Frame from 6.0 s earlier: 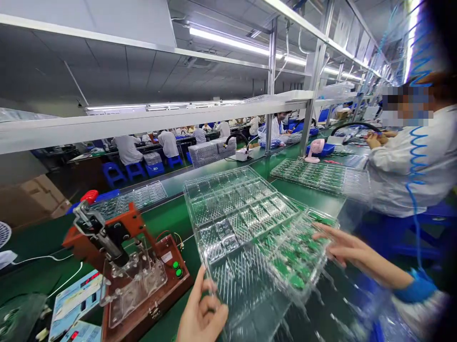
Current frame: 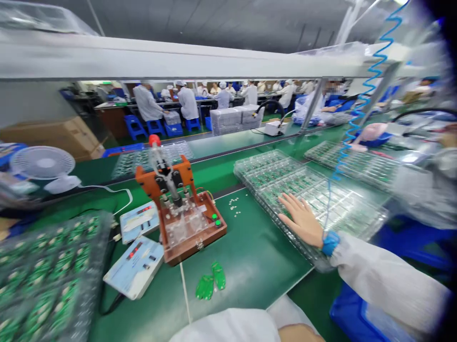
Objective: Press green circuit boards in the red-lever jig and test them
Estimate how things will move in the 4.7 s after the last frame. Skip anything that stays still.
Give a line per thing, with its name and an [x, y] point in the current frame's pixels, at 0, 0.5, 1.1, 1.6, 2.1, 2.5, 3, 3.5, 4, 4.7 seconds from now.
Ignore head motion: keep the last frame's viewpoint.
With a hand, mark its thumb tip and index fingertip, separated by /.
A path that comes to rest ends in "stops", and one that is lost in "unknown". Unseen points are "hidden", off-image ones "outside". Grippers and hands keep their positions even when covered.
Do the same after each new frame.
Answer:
clear plastic tray: [308, 198] [286, 199] stops
green circuit board: [206, 287] [206, 287] [207, 288] [186, 254] [180, 234] stops
green circuit board: [219, 276] [219, 276] [219, 277] [210, 241] [195, 225] [194, 227] [183, 229] [183, 229] [183, 229] hidden
red-handled jig lever: [154, 143] [154, 143] [154, 143] [154, 143] [154, 143] [154, 143] [154, 143] [158, 173] [173, 193] [173, 196]
right hand: [279, 214]/[277, 199] [280, 255]/[272, 245] [224, 294]/[219, 278] [212, 251]/[209, 245] [198, 231]/[194, 226] [197, 232]/[194, 227] [178, 140]/[177, 140] [160, 172]/[130, 157] [186, 213]/[162, 204] [183, 215]/[166, 201]

